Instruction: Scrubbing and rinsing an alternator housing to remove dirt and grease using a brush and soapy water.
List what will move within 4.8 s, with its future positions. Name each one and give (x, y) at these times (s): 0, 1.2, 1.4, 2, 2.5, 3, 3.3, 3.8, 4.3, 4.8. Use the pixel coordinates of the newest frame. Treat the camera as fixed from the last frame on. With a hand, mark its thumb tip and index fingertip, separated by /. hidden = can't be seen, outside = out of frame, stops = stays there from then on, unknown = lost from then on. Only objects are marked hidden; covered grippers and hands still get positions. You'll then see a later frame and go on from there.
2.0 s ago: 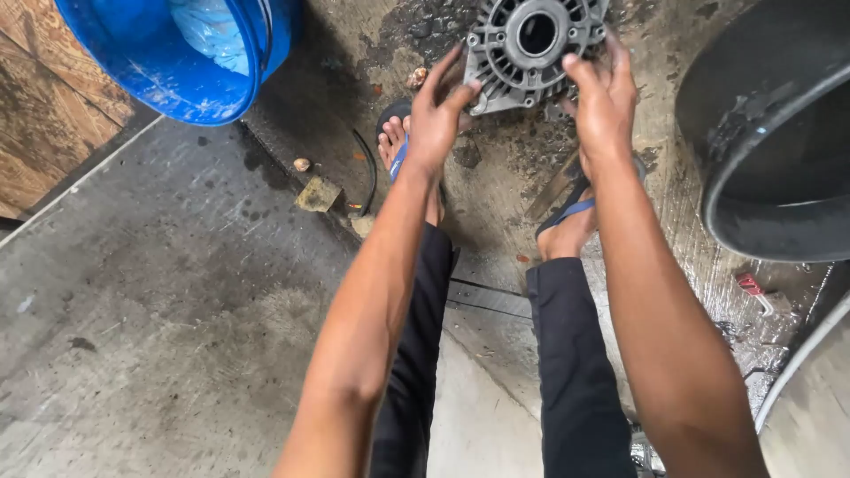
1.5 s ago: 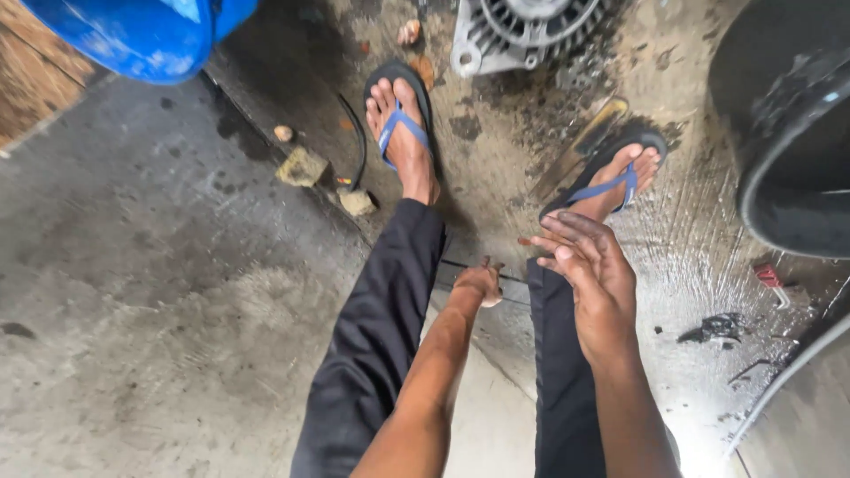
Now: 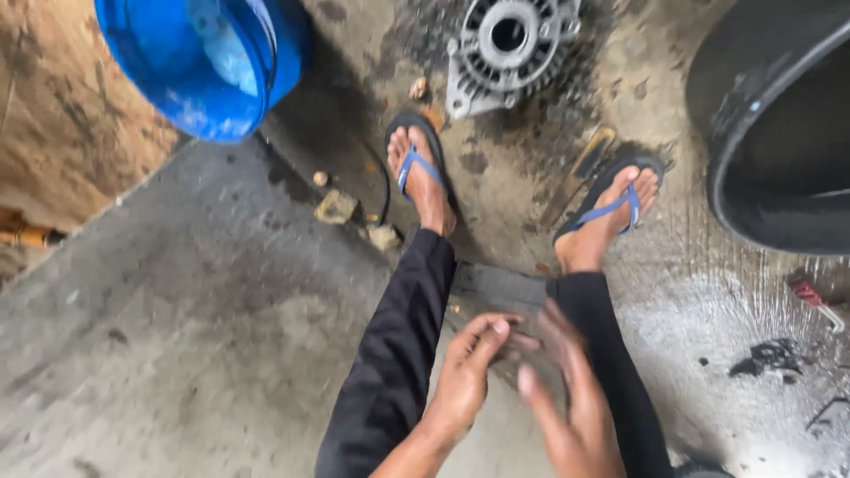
left hand: (500, 333)/(520, 325) (505, 351)/(501, 295) (507, 360)/(503, 315) (507, 355)/(503, 311) stops
right hand: (534, 377)/(544, 323) (562, 334)/(584, 281) (555, 357)/(574, 306) (547, 375)/(547, 334) (552, 368)/(552, 322) (555, 361)/(556, 312) (556, 362)/(555, 313) (554, 364)/(553, 315) (552, 366)/(553, 318) (541, 378)/(542, 333)

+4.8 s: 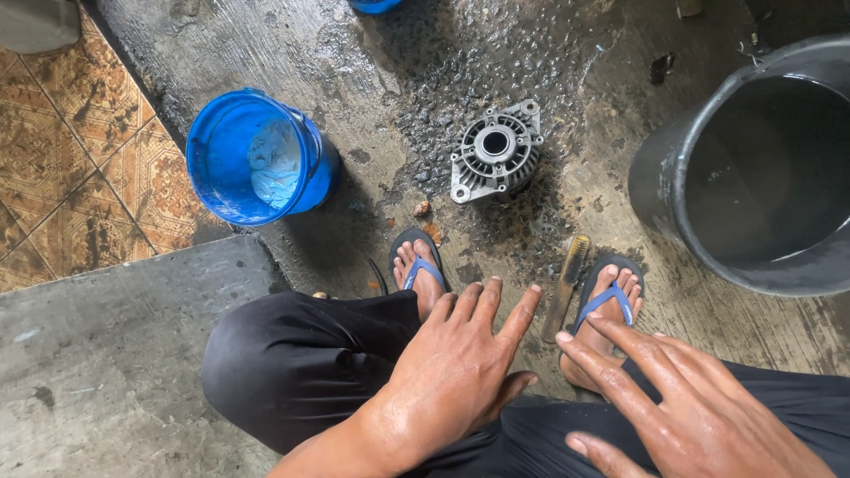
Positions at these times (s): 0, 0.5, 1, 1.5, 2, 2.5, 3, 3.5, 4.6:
silver vented alternator front cover: (495, 149) (495, 149) (495, 149) (495, 149) (495, 149) (495, 149) (487, 159) (558, 150) (729, 158)
left hand: (530, 377)/(529, 286) (536, 366)/(530, 277) (532, 337)/(487, 357) (621, 462)/(598, 429) (595, 468)/(595, 412) (508, 279)/(499, 220) (489, 208)/(469, 161) (588, 195)/(536, 142) (595, 301)/(594, 309)
right hand: (578, 453)/(573, 352) (580, 435)/(576, 333) (583, 452)/(604, 452) outside outside (558, 422)/(543, 411) (523, 298)/(529, 279) (578, 282)/(567, 248) (734, 177)/(759, 165)

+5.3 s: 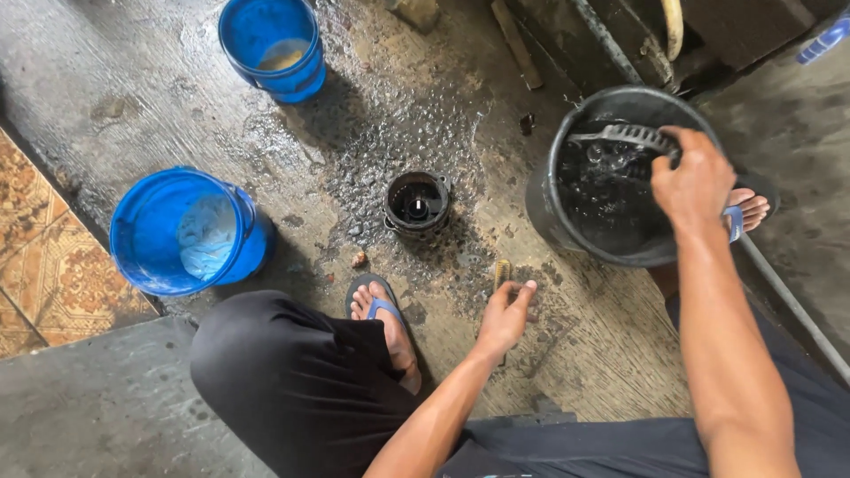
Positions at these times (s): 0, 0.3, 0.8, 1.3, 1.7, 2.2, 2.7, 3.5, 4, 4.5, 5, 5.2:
silver vented alternator front cover: (627, 139) (581, 195) (477, 309) (517, 330) (534, 326) stops
dark alternator rear housing with stator: (417, 204) (417, 204) (417, 204) (404, 200) (438, 240) (449, 246) (452, 248) (447, 240) (454, 233) (461, 251) stops
left hand: (532, 285)/(532, 293) (488, 271)/(497, 275) (449, 225)/(424, 218) (431, 221)/(417, 218) (433, 215)/(427, 219) (449, 227)/(437, 234) (447, 230)/(438, 232) (464, 229)/(453, 234) (470, 256)/(458, 247) (467, 218)/(452, 240) (442, 225)/(442, 233) (441, 228)/(443, 236)
right hand: (668, 159)/(670, 132) (634, 156)/(622, 143) (488, 266)/(482, 257) (501, 284)/(493, 276) (480, 280)/(479, 254) (439, 267)/(457, 219) (446, 268)/(456, 218) (446, 270)/(451, 217) (473, 219)/(484, 204) (478, 220)/(485, 218) (486, 215)/(492, 213) (488, 216)/(491, 212)

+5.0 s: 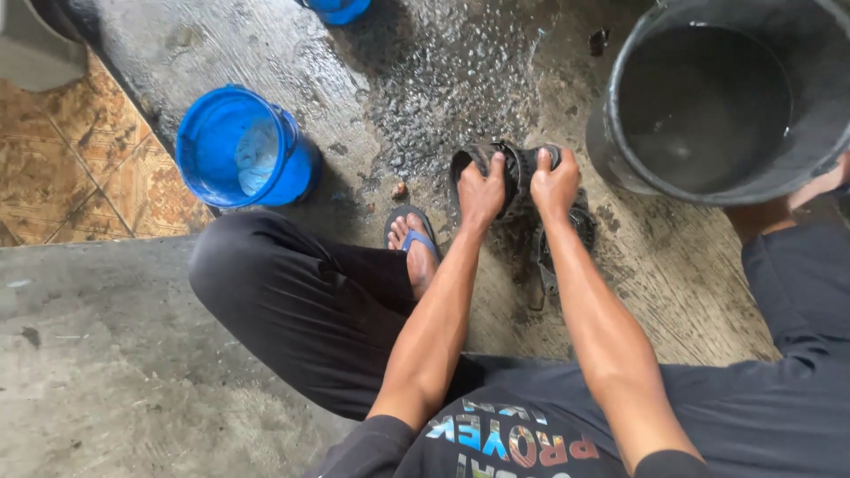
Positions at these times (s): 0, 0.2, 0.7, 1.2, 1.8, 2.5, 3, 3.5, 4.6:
dark alternator rear housing with stator: (506, 179) (509, 177) (499, 178) (500, 173) (495, 173) (489, 179) (488, 180) (493, 163) (499, 163)
left hand: (492, 152)/(492, 164) (491, 156)/(494, 167) (471, 154)/(485, 176) (486, 162)/(488, 173) (483, 168)/(496, 172) (458, 135)/(455, 148) (472, 157)/(480, 163) (491, 155)/(488, 163) (477, 160)/(482, 174)
right hand: (543, 148)/(550, 147) (545, 147)/(549, 144) (524, 151)/(528, 140) (527, 152)/(533, 140) (514, 155)/(544, 135) (488, 176)/(560, 135) (497, 175)/(548, 125) (517, 161)/(553, 134) (531, 147)/(553, 131)

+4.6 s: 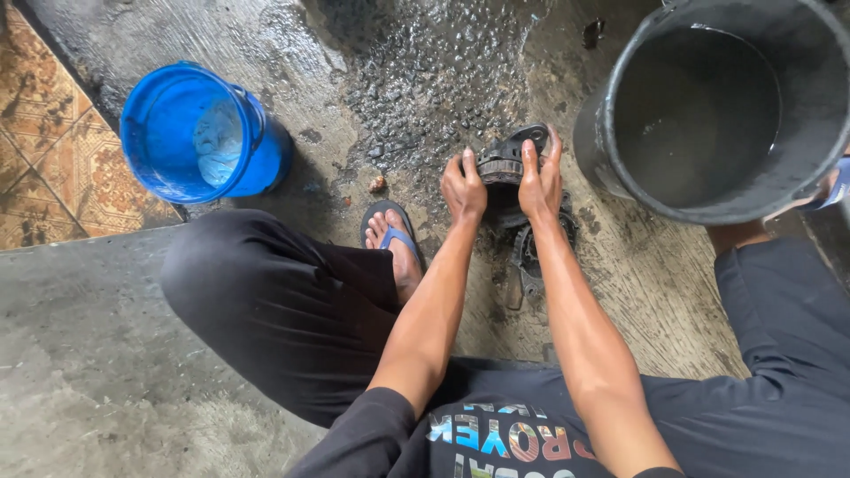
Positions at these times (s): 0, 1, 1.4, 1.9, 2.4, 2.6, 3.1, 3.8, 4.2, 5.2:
dark alternator rear housing with stator: (506, 170) (485, 180) (485, 169) (486, 166) (466, 164) stops
left hand: (469, 152)/(473, 165) (438, 149)/(447, 168) (440, 146)/(450, 166) (436, 142)/(447, 162) (414, 144)/(440, 169) (406, 148)/(435, 158) (400, 146)/(420, 143) (421, 96)/(465, 45) (453, 54)/(514, 23) (412, 90)/(417, 95)
right hand: (527, 140)/(549, 121) (521, 142)/(514, 147) (525, 135)/(514, 153) (530, 131)/(517, 150) (594, 109)/(534, 107) (632, 100)/(554, 77) (662, 72)/(572, 49) (696, 76)/(683, 99) (537, 48)/(519, 67) (598, 93)/(592, 77)

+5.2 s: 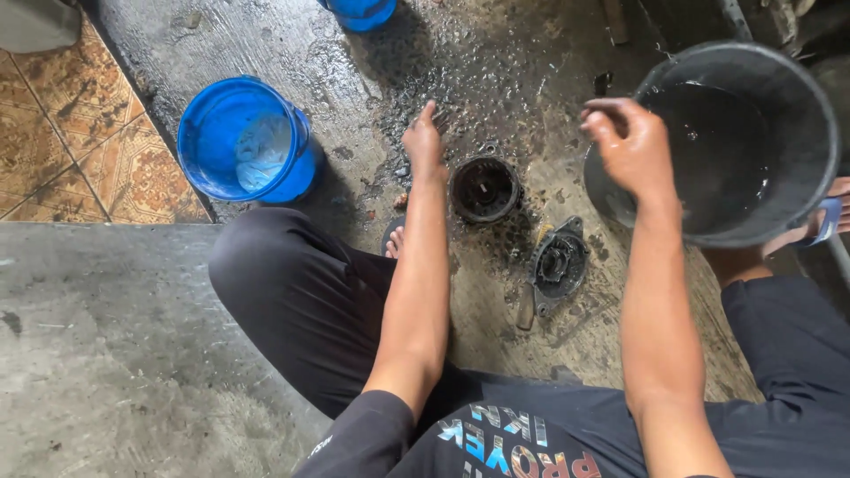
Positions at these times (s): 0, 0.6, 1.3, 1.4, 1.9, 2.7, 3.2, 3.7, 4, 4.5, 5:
silver vented alternator front cover: (558, 264) (549, 256) (537, 246) (527, 217) (490, 169) (484, 180) (496, 179) stops
dark alternator rear housing with stator: (483, 190) (476, 179) (413, 137) (409, 138) (408, 123) stops
small blue bucket of soapy water: (360, 12) (360, 12) (360, 12) (360, 12) (360, 12) outside outside (523, 83) (530, 94) (529, 78) (527, 77)
yellow sponge: outside outside outside outside outside outside outside outside (527, 98) (523, 106) (524, 105)
left hand: (428, 108)/(432, 113) (453, 181)/(441, 178) (412, 151)/(404, 161) (407, 153)/(399, 163) (367, 112)/(350, 134) outside/(359, 16) (420, 25)/(388, 16) (493, 123)/(479, 86) (500, 134)/(494, 91) (501, 128)/(494, 84) (503, 124)/(492, 81)
right hand: (597, 120)/(592, 106) (554, 226)/(554, 208) (544, 231)/(550, 212) (543, 211)/(551, 192) (500, 204)/(503, 182) (492, 190)/(498, 192) (526, 132)/(531, 138) (516, 125)/(516, 106) (505, 137)/(510, 118) (503, 143)/(511, 128) (508, 141)/(515, 127)

